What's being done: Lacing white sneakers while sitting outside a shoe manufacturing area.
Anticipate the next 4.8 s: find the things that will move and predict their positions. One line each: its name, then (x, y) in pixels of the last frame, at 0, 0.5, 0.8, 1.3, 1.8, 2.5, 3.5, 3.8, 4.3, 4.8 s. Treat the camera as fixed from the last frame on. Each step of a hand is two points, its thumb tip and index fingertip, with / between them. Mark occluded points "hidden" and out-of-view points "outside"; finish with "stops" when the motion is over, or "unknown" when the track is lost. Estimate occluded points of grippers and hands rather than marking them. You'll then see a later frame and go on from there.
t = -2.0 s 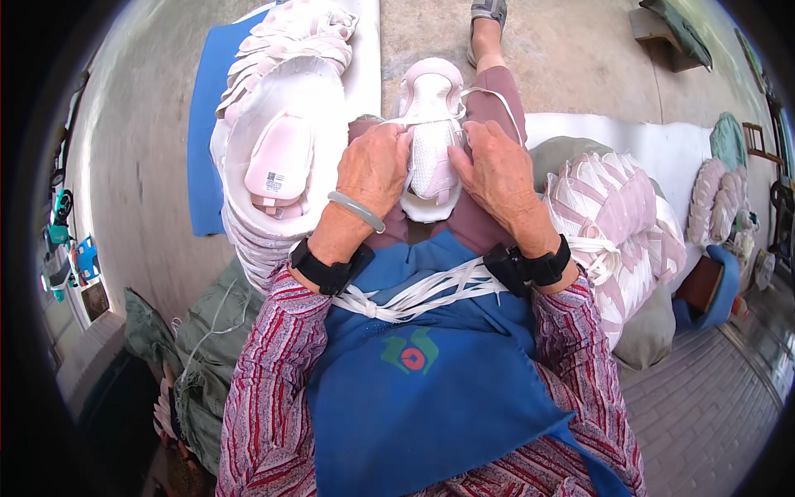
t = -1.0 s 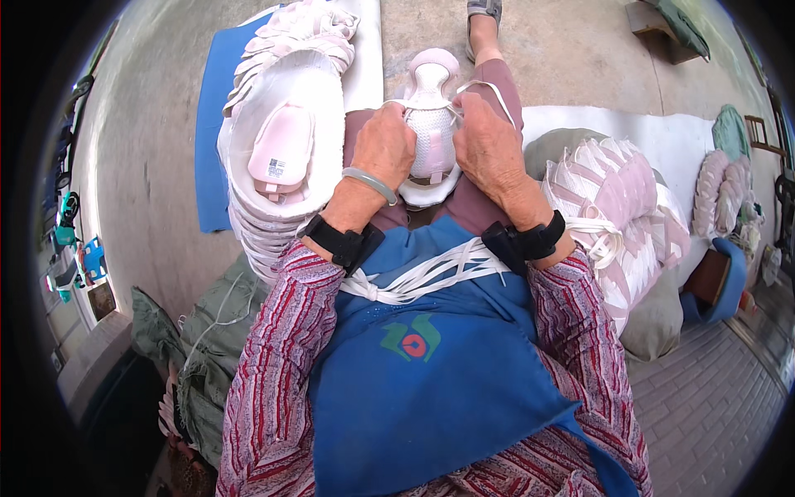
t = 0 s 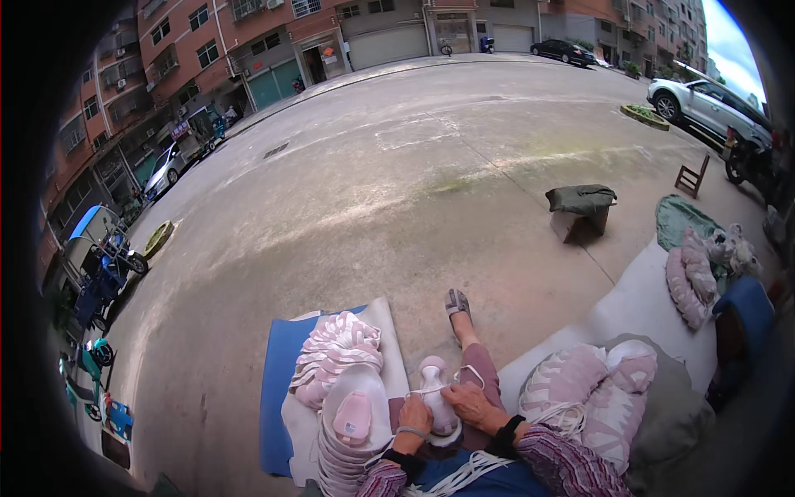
white shoelace: (437, 389) (431, 388) (433, 383) (432, 381) (431, 383) (434, 392) (428, 391) (429, 395) (444, 409) (437, 420)
left hand: (426, 404)/(420, 399) (423, 402)/(420, 396) (420, 397)/(412, 395) (415, 391)/(411, 392) (411, 396)/(408, 393) (421, 401)/(416, 396) (435, 407)/(447, 415) (437, 410)/(437, 417) (455, 435)/(464, 443) (428, 425)/(455, 424)
right hand: (449, 399)/(447, 396) (429, 403)/(428, 397) (413, 405)/(414, 398) (419, 398)/(421, 392) (410, 403)/(412, 395) (439, 414)/(447, 419) (446, 405)/(453, 401) (443, 411)/(448, 400) (461, 432)/(469, 437) (454, 460)/(457, 462)

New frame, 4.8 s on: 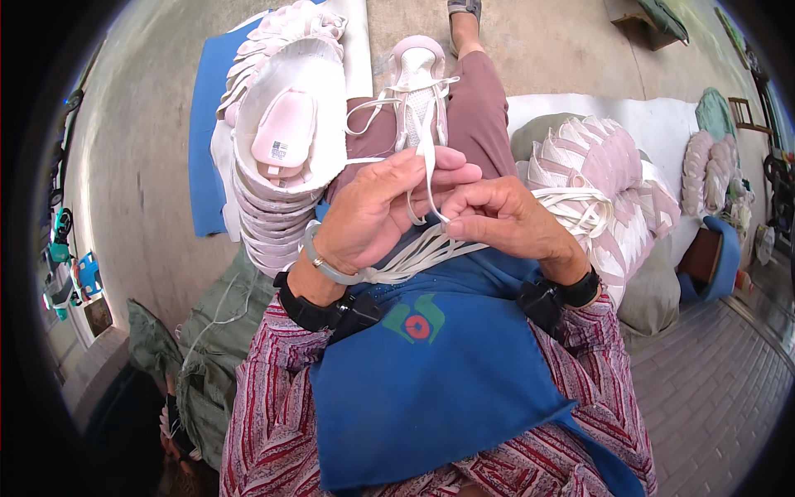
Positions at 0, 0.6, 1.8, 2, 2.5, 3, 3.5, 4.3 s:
white shoelace: (427, 147) (394, 185) (338, 191) (337, 205) (356, 161) (345, 157) (354, 180) (428, 200)
left hand: (410, 154)/(459, 161) (354, 189)/(408, 211) (304, 156)/(350, 135) (309, 153)/(365, 130) (325, 151)/(395, 130) (326, 143)/(375, 124) (278, 133)/(319, 99) (411, 169)/(446, 198)
right hand: (442, 231)/(444, 233) (450, 217)/(437, 191) (389, 213)/(341, 218) (394, 205)/(339, 193) (399, 207)/(345, 195) (389, 222)/(358, 216) (420, 201)/(384, 189) (511, 308)/(501, 291)

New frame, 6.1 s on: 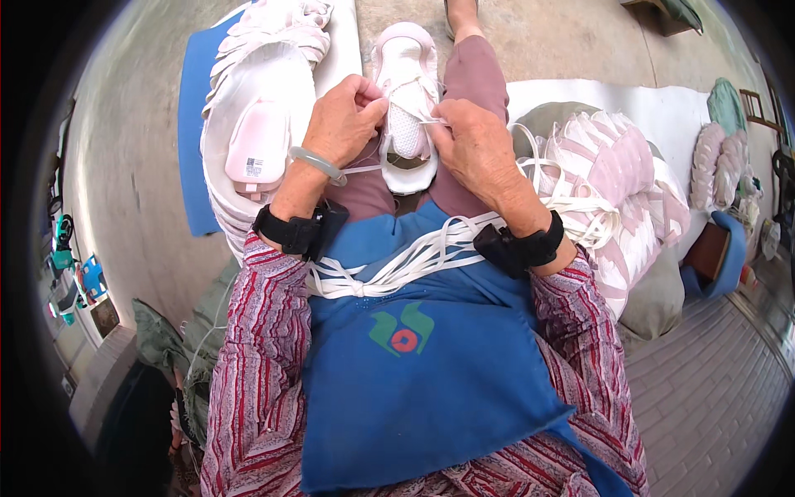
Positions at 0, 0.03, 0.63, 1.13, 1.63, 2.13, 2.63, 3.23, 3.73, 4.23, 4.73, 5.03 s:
white shoelace: (416, 116) (416, 115) (421, 113) (425, 113) (429, 109) (424, 110) (431, 103) (412, 91) (410, 93) (423, 93) (408, 93) (407, 90)
left hand: (384, 100)/(377, 98) (385, 100)/(378, 99) (381, 98)/(372, 99) (363, 54)/(360, 59) (382, 96)/(374, 96) (392, 73)/(380, 67) (379, 93)/(371, 98) (368, 91)/(352, 97) (375, 94)/(368, 110) (310, 44)/(303, 56) (370, 112)/(375, 96) (362, 97)/(363, 92)
right hand: (427, 127)/(437, 117) (425, 129)/(433, 121) (437, 99)/(440, 88) (442, 80)/(445, 73) (448, 93)/(457, 91) (431, 90)/(437, 85) (478, 88)/(481, 89) (430, 86)/(442, 97) (425, 93)/(435, 104) (489, 56)/(496, 60) (434, 93)/(431, 89) (444, 79)/(448, 75)

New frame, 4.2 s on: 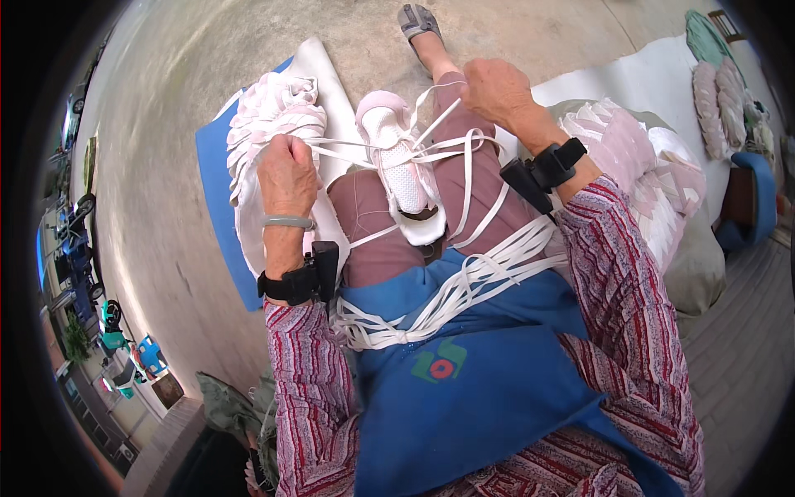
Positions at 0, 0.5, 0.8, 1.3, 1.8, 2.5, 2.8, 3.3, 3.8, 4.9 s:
white shoelace: (414, 149) (401, 154) (399, 152) (398, 147) (390, 148) (388, 148) (385, 152) (394, 147) stops
left hand: (301, 135)/(300, 146) (373, 180)/(373, 165) (361, 170)/(361, 165) (221, 231)/(221, 225) (373, 178)/(372, 158) (189, 257)/(196, 255) (176, 304)/(174, 288) (370, 165)/(370, 154) (325, 174)/(330, 155) (344, 285)/(342, 278)
right hand: (462, 93)/(470, 93) (424, 147)/(420, 143) (428, 130)/(430, 125) (512, 105)/(510, 101) (426, 149)/(427, 143) (531, 122)/(531, 126) (466, 99)/(457, 93) (422, 135)/(422, 131) (460, 156)/(447, 150) (467, 168)/(468, 169)

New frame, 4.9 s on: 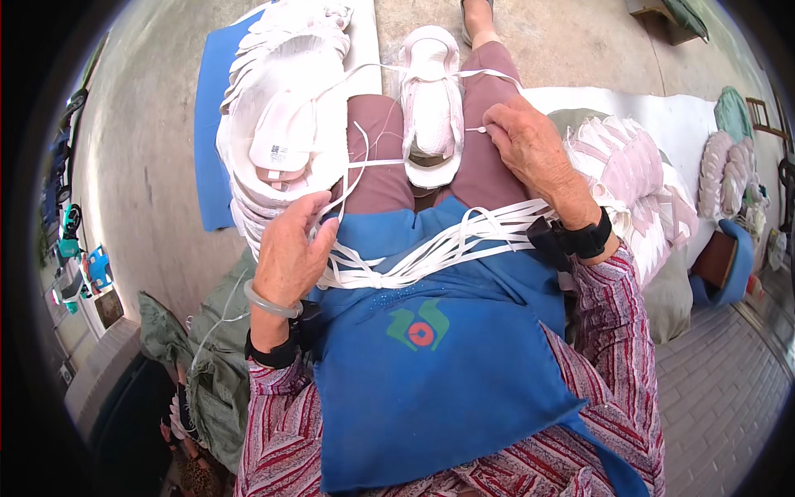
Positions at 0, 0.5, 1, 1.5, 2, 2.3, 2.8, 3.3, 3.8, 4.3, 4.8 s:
white shoelace: (430, 78) (430, 78) (428, 78) (423, 81) (424, 83) (423, 83) (430, 81) (432, 81) (434, 86) (442, 84) (414, 86)
left hand: (330, 207)/(329, 200) (375, 145)/(363, 142) (386, 110)/(387, 114) (393, 91)/(387, 95) (392, 82)/(388, 88) (399, 82)/(394, 80) (408, 101)/(403, 88) (421, 95)/(415, 79) (433, 96)/(422, 87) (435, 96)/(424, 91) (411, 109)/(404, 87)
right hand: (493, 127)/(493, 129) (479, 112)/(479, 109) (455, 75)/(457, 75) (451, 77)/(455, 80) (451, 77)/(452, 85) (448, 78)/(451, 79) (445, 99)/(461, 92) (457, 97)/(463, 91) (461, 103)/(462, 95) (458, 103)/(461, 86) (436, 99)/(431, 90)

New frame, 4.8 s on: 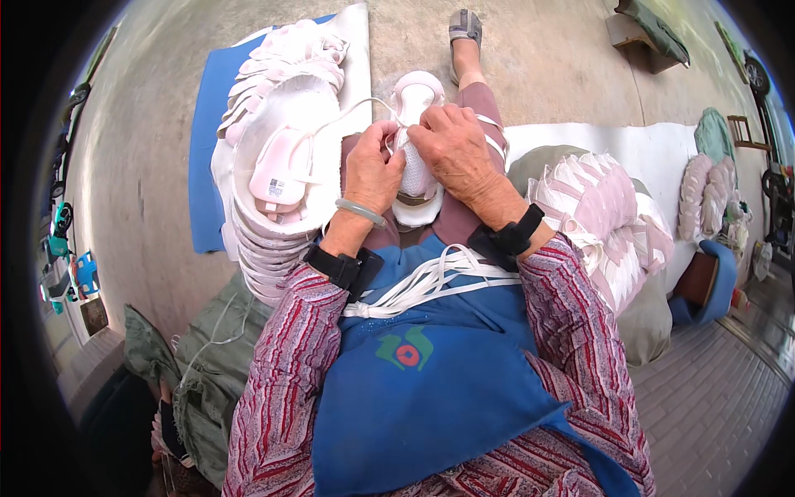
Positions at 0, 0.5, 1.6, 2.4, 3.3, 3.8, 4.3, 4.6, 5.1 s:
white shoelace: (402, 129) (411, 127) (407, 130) (408, 126) (411, 124) (410, 129) (403, 129) (424, 134) (412, 115)
left hand: (399, 151)/(394, 129) (394, 145)/(391, 126) (396, 134)/(395, 127) (392, 123)/(391, 124) (403, 146)/(399, 120) (391, 136)/(395, 127) (398, 139)/(395, 129) (406, 159)/(399, 125) (406, 170)/(406, 127)
right hand: (422, 142)/(417, 134) (420, 154)/(424, 145) (410, 139)/(427, 139) (422, 135)/(429, 142) (418, 132)/(427, 136) (415, 137)/(426, 138) (402, 139)/(416, 136) (445, 146)/(450, 150) (441, 117)/(442, 124)

